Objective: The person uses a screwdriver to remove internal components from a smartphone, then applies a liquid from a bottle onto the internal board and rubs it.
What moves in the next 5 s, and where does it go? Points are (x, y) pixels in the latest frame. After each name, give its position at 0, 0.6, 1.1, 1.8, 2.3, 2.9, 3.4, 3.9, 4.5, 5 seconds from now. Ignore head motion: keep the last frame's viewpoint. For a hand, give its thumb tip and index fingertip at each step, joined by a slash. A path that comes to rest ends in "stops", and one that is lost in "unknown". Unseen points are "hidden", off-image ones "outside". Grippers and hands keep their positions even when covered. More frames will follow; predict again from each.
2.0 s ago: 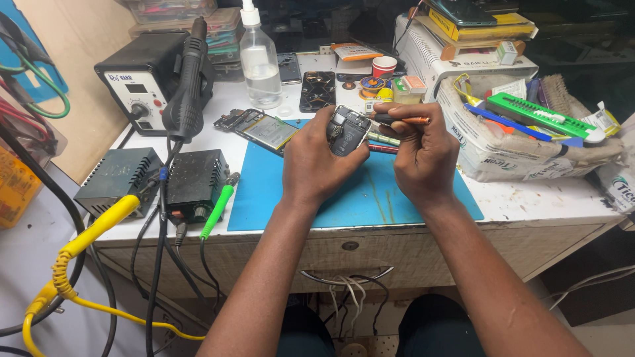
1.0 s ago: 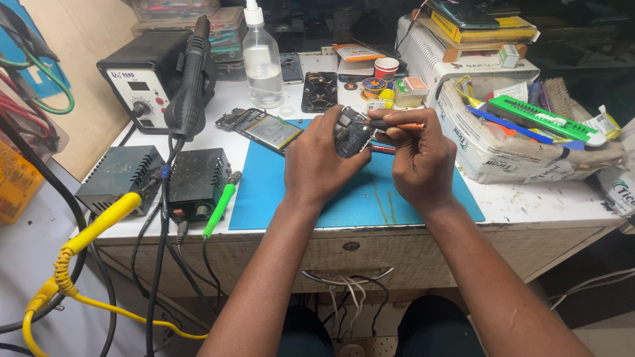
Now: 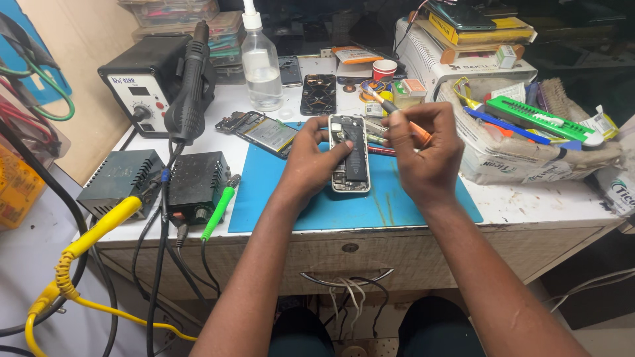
opened white smartphone: (349, 154) (349, 149) (348, 159) (348, 161) (347, 159) (349, 147) (351, 127) (339, 125) (310, 122) (313, 122)
black and orange screwdriver: (401, 116) (380, 148) (383, 151) (381, 153) (378, 151) (387, 140) (403, 137) (390, 144) (375, 152) (376, 154)
left hand: (351, 144)/(336, 120) (342, 139)/(331, 105) (339, 130)/(345, 118) (339, 131)/(344, 122) (338, 131)/(341, 121) (341, 142)/(336, 109) (333, 128)/(318, 95) (326, 124)/(328, 123) (315, 121)/(307, 105) (316, 121)/(308, 106)
right hand: (397, 116)/(408, 114) (363, 145)/(367, 139) (365, 146)/(370, 139) (362, 150)/(368, 145) (358, 150)/(363, 142) (369, 136)/(373, 120) (364, 137)/(396, 131) (429, 106)/(419, 119) (355, 156)/(357, 146) (356, 157)/(359, 148)

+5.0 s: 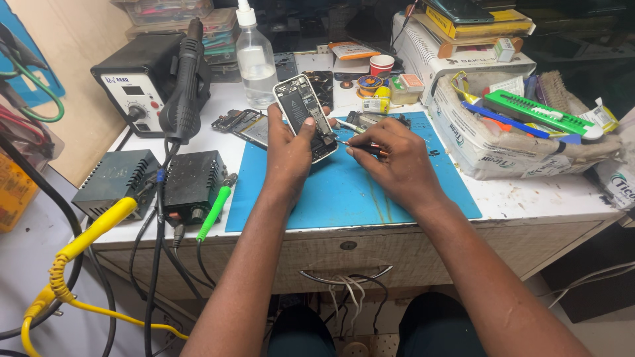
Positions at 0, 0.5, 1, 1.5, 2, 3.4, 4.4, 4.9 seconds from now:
black and orange screwdriver: (371, 150) (370, 150) (371, 154) (368, 156) (375, 155) (375, 157) (376, 158) (396, 138)
left hand: (310, 118)/(301, 102) (310, 117)/(299, 103) (311, 114)/(304, 101) (313, 116)/(304, 102) (309, 113)/(306, 101) (309, 115)/(314, 102) (313, 113)/(321, 103) (311, 112)/(319, 103)
right hand: (351, 153)/(354, 144) (350, 151)/(355, 146) (351, 150)/(358, 149) (348, 155)/(355, 149) (353, 153)/(359, 150) (354, 156)/(361, 154) (353, 157)/(358, 153) (366, 128)/(365, 118)

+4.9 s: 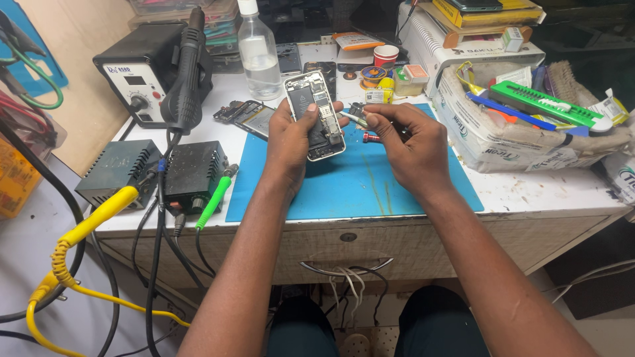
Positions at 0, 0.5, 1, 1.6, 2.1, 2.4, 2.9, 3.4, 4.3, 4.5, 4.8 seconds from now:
opened white smartphone: (316, 115) (324, 121) (338, 122) (320, 117) (321, 117) (324, 116) (320, 117) (326, 109) (341, 119) stops
black and orange screwdriver: (399, 129) (382, 137) (390, 125) (386, 130) (387, 129) (390, 128) (388, 129) (392, 126) stops
left hand: (312, 103)/(321, 94) (324, 107)/(332, 99) (352, 132)/(343, 102) (329, 126)/(323, 97) (328, 123)/(323, 94) (333, 121)/(324, 95) (332, 113)/(306, 82) (335, 116)/(317, 87) (350, 128)/(334, 88) (353, 132)/(335, 86) (350, 134)/(333, 94)
right hand: (369, 118)/(367, 109) (345, 149)/(353, 131) (355, 134)/(373, 124) (370, 119)/(360, 118) (371, 118)/(361, 119) (372, 116)/(366, 116) (355, 132)/(379, 138) (360, 131)/(385, 132) (360, 131)/(389, 129) (362, 130)/(389, 130) (364, 131)/(383, 130)

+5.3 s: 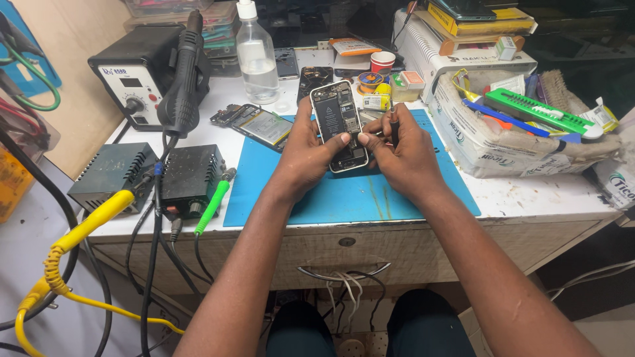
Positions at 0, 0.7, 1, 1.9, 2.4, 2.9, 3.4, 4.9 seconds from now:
opened white smartphone: (339, 127) (338, 128) (344, 122) (340, 125) (339, 126) (344, 131) (336, 124) (303, 134)
left hand: (349, 136)/(332, 96) (346, 137)/(328, 92) (348, 133)/(325, 86) (354, 143)/(333, 95) (354, 147)/(334, 97) (346, 135)/(333, 96) (340, 129)/(326, 93) (298, 108)/(294, 108)
right hand: (362, 134)/(389, 134) (358, 139)/(382, 135) (365, 129)/(392, 131) (365, 131)/(391, 132) (364, 133)/(389, 133) (364, 130)/(390, 134) (364, 138)/(389, 135) (397, 125)/(398, 104)

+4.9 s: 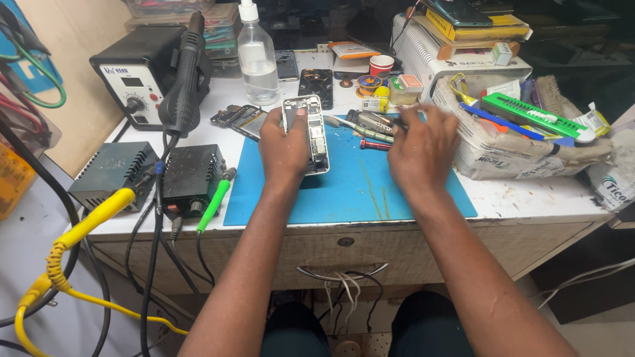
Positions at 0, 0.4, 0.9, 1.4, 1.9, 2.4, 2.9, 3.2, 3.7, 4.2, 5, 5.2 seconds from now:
opened white smartphone: (306, 135) (318, 142) (345, 153) (350, 157) (348, 151) (349, 150) (353, 151) (346, 153) (350, 151) (341, 158) (342, 186) (340, 186)
black and orange screwdriver: (395, 122) (387, 128) (377, 135) stops
pale green toothbrush: (371, 134) (359, 131) (348, 49) outside outside outside outside outside outside (300, 35) (393, 168) (394, 175)
left hand: (301, 109)/(296, 109) (319, 110)/(310, 116) (352, 130)/(333, 125) (350, 134)/(333, 143) (346, 129)/(333, 138) (346, 128)/(333, 136) (351, 130)/(336, 142) (350, 129)/(337, 141) (349, 130)/(335, 144) (324, 127)/(320, 141) (330, 209)/(316, 161) (325, 212)/(311, 161)
right hand: (397, 128)/(399, 107) (359, 133)/(364, 123) (341, 35)/(346, 29) outside outside outside outside outside outside unknown

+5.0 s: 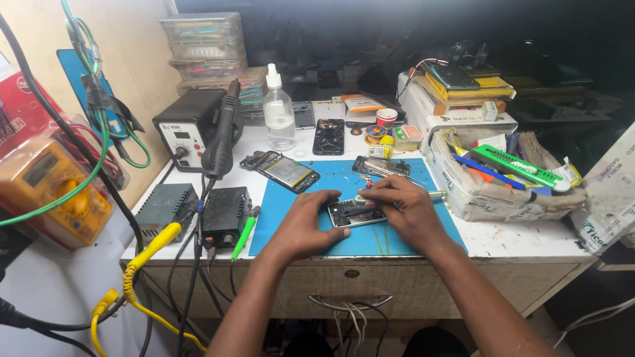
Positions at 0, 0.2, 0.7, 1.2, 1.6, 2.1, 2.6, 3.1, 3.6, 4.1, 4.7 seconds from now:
pale green toothbrush: (402, 197) (403, 203) (401, 208) (406, 206) (407, 206) (419, 217) (442, 212) (448, 208) (437, 210) stops
left hand: (350, 233)/(336, 192) (346, 236)/(332, 193) (350, 237)/(326, 188) (350, 232)/(329, 192) (349, 232)/(324, 187) (348, 231)/(321, 184) (348, 231)/(322, 186) (349, 231)/(329, 183) stops
right hand: (378, 205)/(361, 194) (375, 215)/(361, 208) (367, 218)/(360, 212) (369, 213)/(361, 208) (368, 214)/(360, 209) (373, 213)/(367, 205) (389, 213)/(384, 208) (405, 208)/(400, 199) (404, 204)/(400, 197) (405, 205)/(395, 201) (397, 208)/(391, 198)

